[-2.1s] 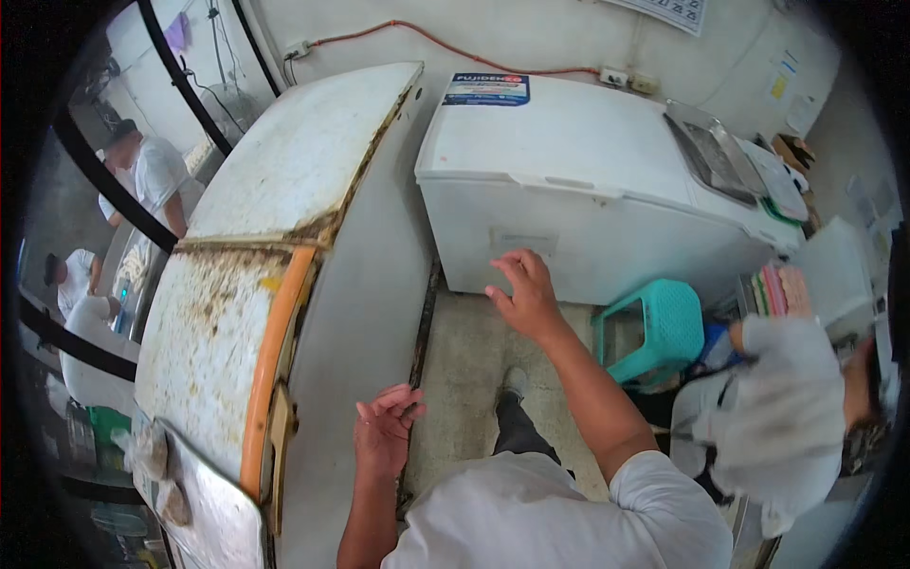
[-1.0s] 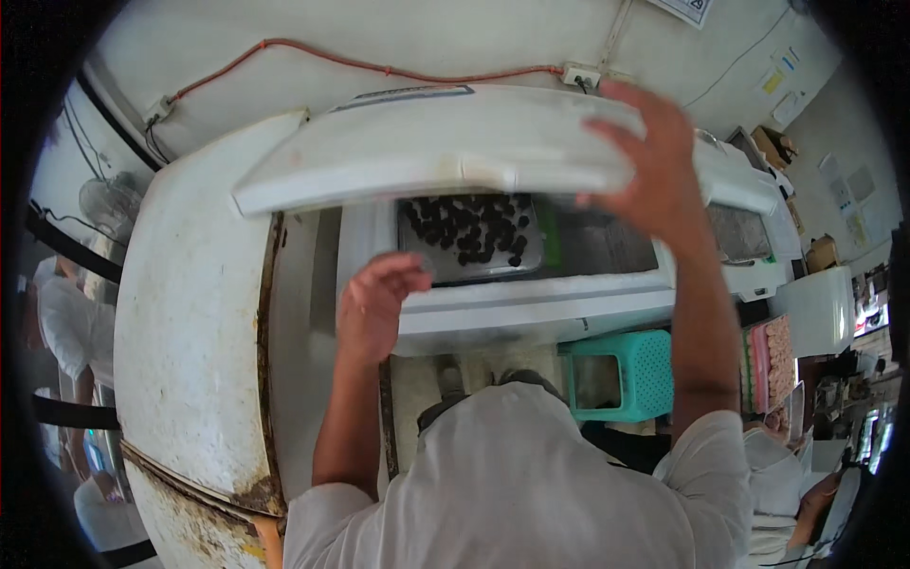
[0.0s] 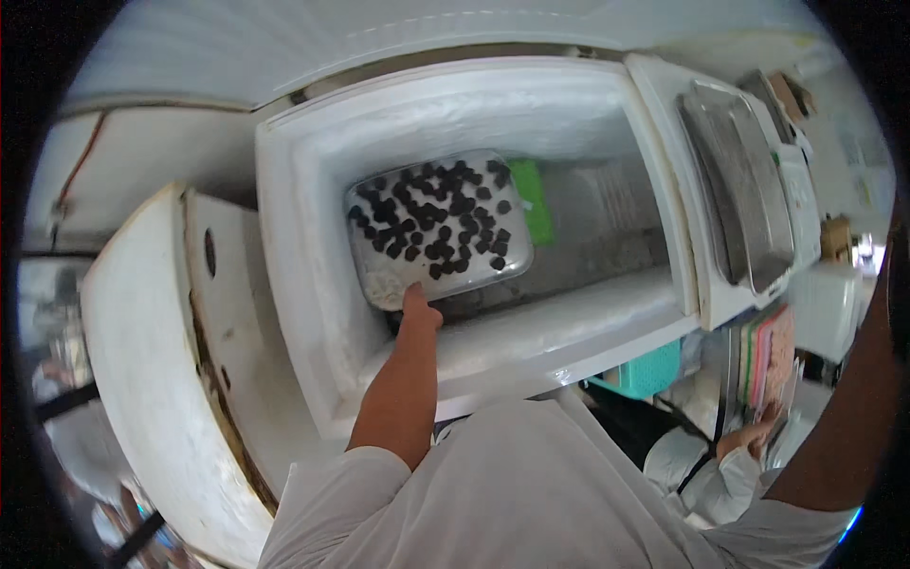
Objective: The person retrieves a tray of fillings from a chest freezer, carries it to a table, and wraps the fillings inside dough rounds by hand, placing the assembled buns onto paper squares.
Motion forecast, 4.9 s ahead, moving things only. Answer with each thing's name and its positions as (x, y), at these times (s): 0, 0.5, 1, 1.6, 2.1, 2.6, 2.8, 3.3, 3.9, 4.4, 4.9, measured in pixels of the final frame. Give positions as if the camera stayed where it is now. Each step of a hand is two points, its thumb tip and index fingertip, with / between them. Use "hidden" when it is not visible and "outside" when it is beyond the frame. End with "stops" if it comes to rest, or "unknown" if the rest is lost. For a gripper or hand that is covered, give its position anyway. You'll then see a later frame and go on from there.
white chest freezer lid: (412, 21) (309, 52) (502, 40) (545, 69) (475, 173) (424, 259) (409, 286) (255, 234) hidden hidden hidden
metal tray of black filling balls: (438, 228) (439, 228) (440, 223) (459, 240) (442, 479) outside outside outside outside outside outside
left hand: (418, 278)/(423, 288) (418, 286)/(430, 287) (442, 261)/(445, 257) (459, 310)/(466, 303) outside/(377, 560) outside outside outside outside outside outside
right hand: (786, 263)/(848, 200) (683, 397)/(749, 357) (671, 422)/(733, 375) (709, 412)/(784, 343) unknown

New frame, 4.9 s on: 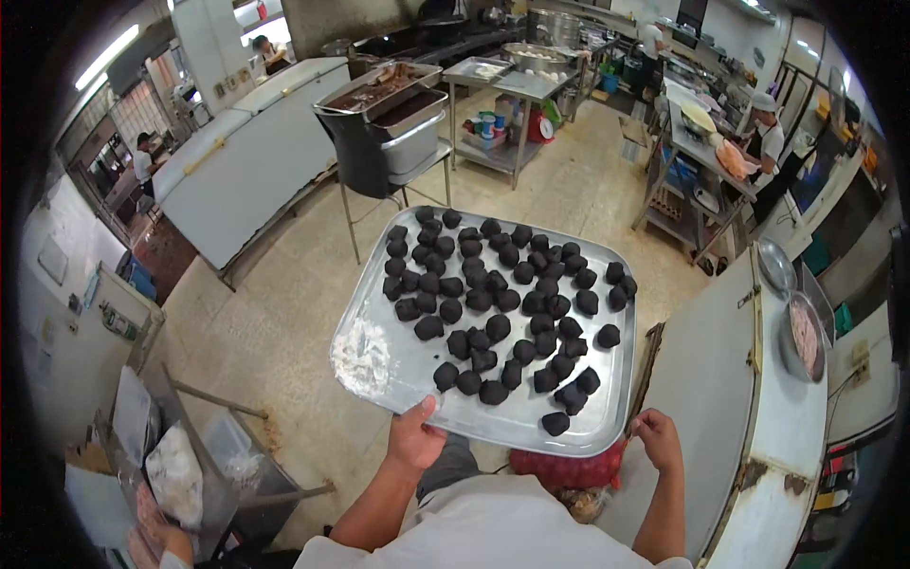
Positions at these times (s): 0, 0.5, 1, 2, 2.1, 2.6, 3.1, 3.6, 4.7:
metal tray of black filling balls: (491, 324) (490, 324) (489, 316) (511, 281) (515, 280) (529, 237) (531, 202) (544, 187) (544, 183)
flat metal spatula: hidden (496, 142) (496, 142) (495, 164) (491, 166) (583, 132) (622, 149) (601, 168) (567, 138)
left hand: (431, 404)/(429, 373) (429, 397)/(427, 364) (437, 393)/(432, 366) (537, 376)/(517, 375) (546, 372)/(524, 372) (553, 294)/(539, 294) (581, 238)/(589, 249) (560, 248)/(564, 254) (460, 150)/(461, 159)
right hand: (633, 426)/(633, 431) (638, 465)/(639, 469) (692, 346)/(689, 348) (514, 187)/(517, 183) (514, 185)/(516, 182) (601, 159)/(598, 159) (630, 189)/(630, 192) (611, 214)/(609, 214) (582, 190)/(580, 190)

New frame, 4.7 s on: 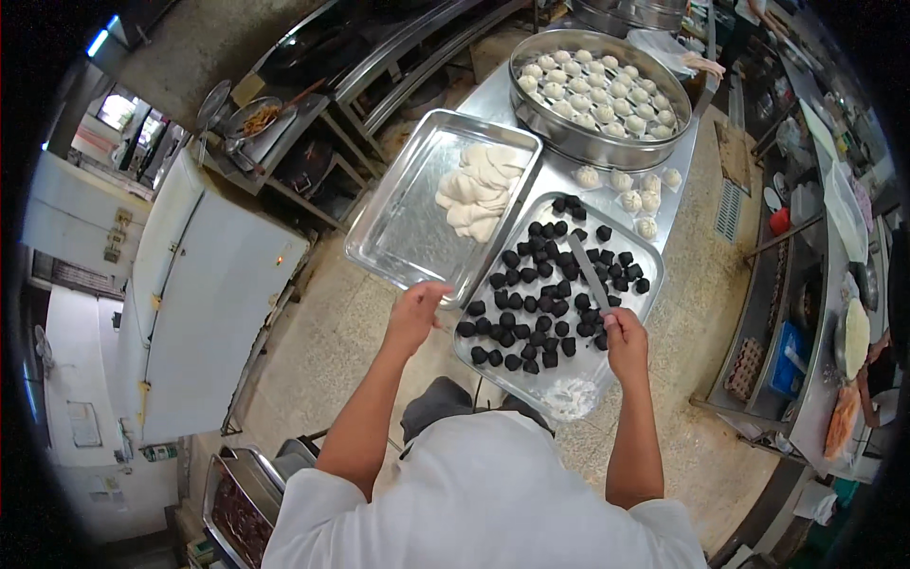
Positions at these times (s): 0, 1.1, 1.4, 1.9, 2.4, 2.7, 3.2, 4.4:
flat metal spatula: (590, 276) (547, 378) (555, 401) (558, 390) (554, 390) (535, 377) stops
white dough round: hidden hidden hidden (506, 170) (488, 180) (472, 244) (437, 246) (463, 256)
black filling ball: hidden hidden hidden hidden hidden hidden (581, 355) (468, 258)
left hand: (443, 287)/(447, 291) (520, 166)/(510, 163) (521, 163)/(511, 160) (517, 158)/(506, 159) (487, 145)/(490, 160) (459, 204)/(469, 226) (437, 248)/(454, 237) (463, 243)/(487, 248)
right hand: (608, 319)/(605, 314) (527, 429)/(528, 433) (531, 446)/(540, 448) (529, 422)/(543, 425) (520, 423)/(529, 427) (547, 402)/(544, 414) (575, 364)/(590, 355) (459, 277)/(477, 256)

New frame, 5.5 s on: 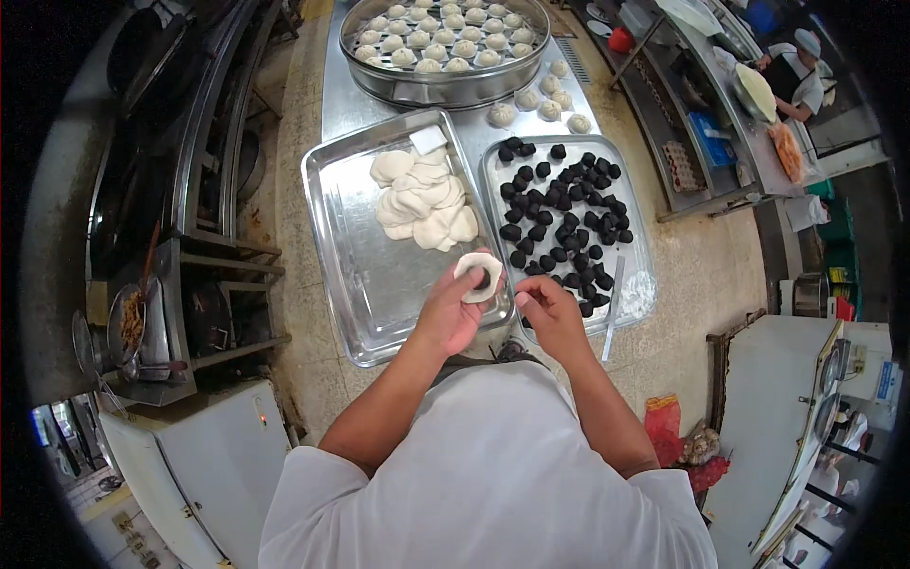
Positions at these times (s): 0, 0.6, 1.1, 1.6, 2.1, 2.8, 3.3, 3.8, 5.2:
white dough round: (478, 276) (490, 295) (493, 301) (490, 306) (489, 293) stops
black filling ball: (481, 279) (487, 295) (489, 299) (486, 305) (490, 290) (491, 299) (491, 300) (484, 302) hidden
left hand: (478, 273)/(485, 256) (501, 306)/(504, 276) (500, 312)/(507, 277) (498, 319)/(509, 271) (492, 297)/(499, 281) (497, 308)/(508, 291) (495, 312)/(506, 297) (479, 264)/(505, 294) (477, 261)/(495, 281)
right hand: (519, 299)/(518, 292) (510, 301)/(512, 299) (522, 293)/(527, 295) (514, 301)/(519, 300) (510, 300)/(518, 299) (517, 294)/(523, 293) (511, 297)/(515, 296) (503, 301)/(508, 296) (500, 295)/(507, 293)

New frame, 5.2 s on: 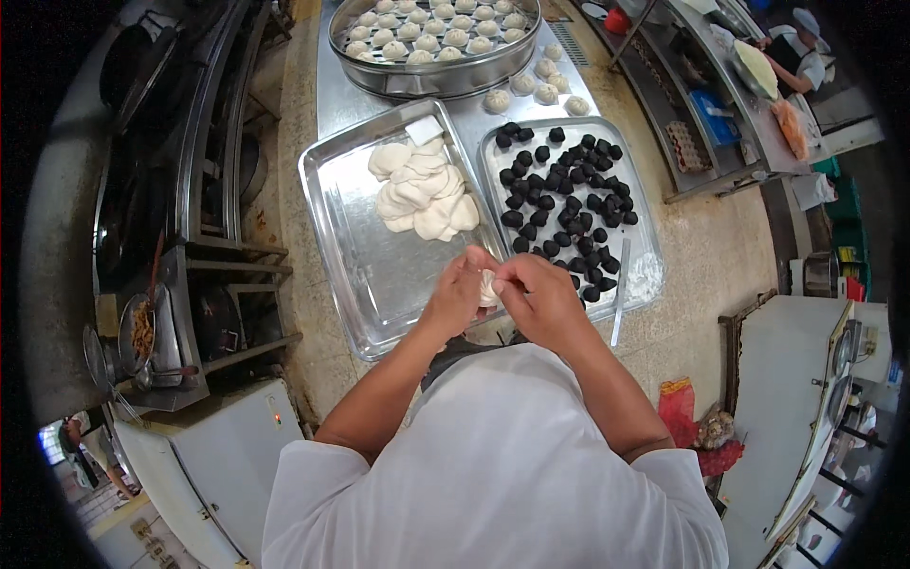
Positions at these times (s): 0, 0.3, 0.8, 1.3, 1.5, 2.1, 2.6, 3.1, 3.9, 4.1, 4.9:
white dough round: (488, 287) (488, 284) (480, 286) (473, 279) (471, 277) (461, 267) (518, 260) (596, 315) (657, 309) (659, 297) (652, 267)
left hand: (476, 249)/(497, 269) (467, 258)/(499, 276) (448, 247)/(494, 270) (441, 241)/(485, 259) (437, 238)/(482, 256) (426, 233)/(478, 240) (452, 239)/(478, 239) (423, 126)/(413, 126) (416, 134)/(400, 129) (410, 133)/(400, 128) (399, 116)/(398, 103)
right hand: (501, 283)/(508, 281) (498, 290)/(506, 286) (488, 291)/(495, 283) (489, 279)/(492, 276) (488, 279)/(489, 274) (467, 297)/(468, 263) (530, 266)/(518, 238) (602, 321)/(601, 298) (661, 312)/(662, 297) (655, 299)/(661, 287) (651, 272)/(657, 253)

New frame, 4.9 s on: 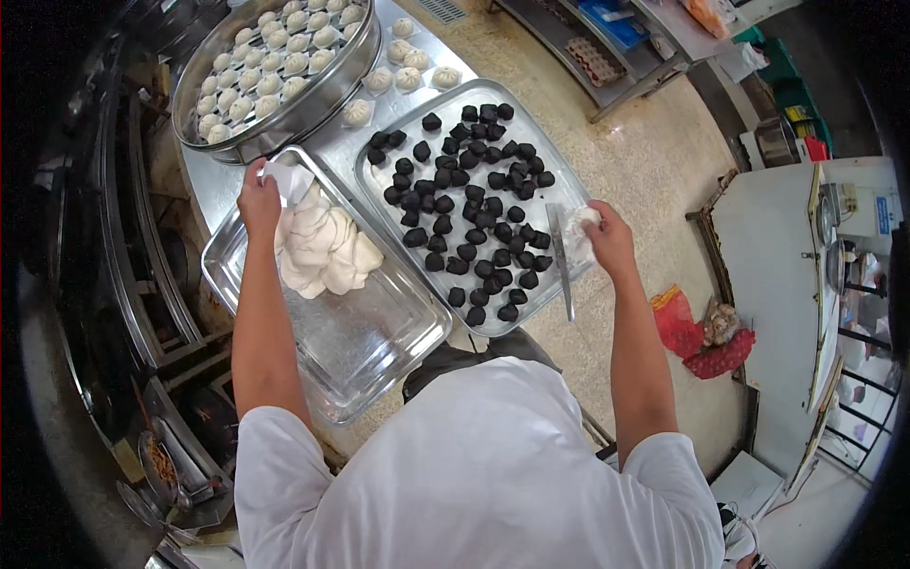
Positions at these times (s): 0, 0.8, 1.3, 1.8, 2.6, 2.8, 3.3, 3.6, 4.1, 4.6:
white dough round: (587, 219) (587, 200) (585, 210) (469, 298) (353, 336) (357, 332) (359, 329) stops
white paper square: (280, 179) (325, 264) (353, 293) (429, 284) (351, 330) (358, 331) stops
left hand: (269, 178)/(263, 164) (322, 267)/(307, 252) (346, 293)/(337, 289) (425, 285)/(413, 270) (343, 342)/(337, 322) (327, 349)/(320, 335) (340, 335)/(340, 317) (323, 346)/(328, 327) (314, 349)/(322, 330) (338, 340)/(341, 319)
right hand: (589, 224)/(589, 202) (578, 204)/(587, 188) (593, 210)/(584, 197) (464, 316)/(467, 276) (373, 339)/(346, 327) (380, 336)/(355, 309) (374, 335)/(356, 316) (345, 344)/(316, 323) (382, 317)/(372, 286) (387, 339)/(367, 315)

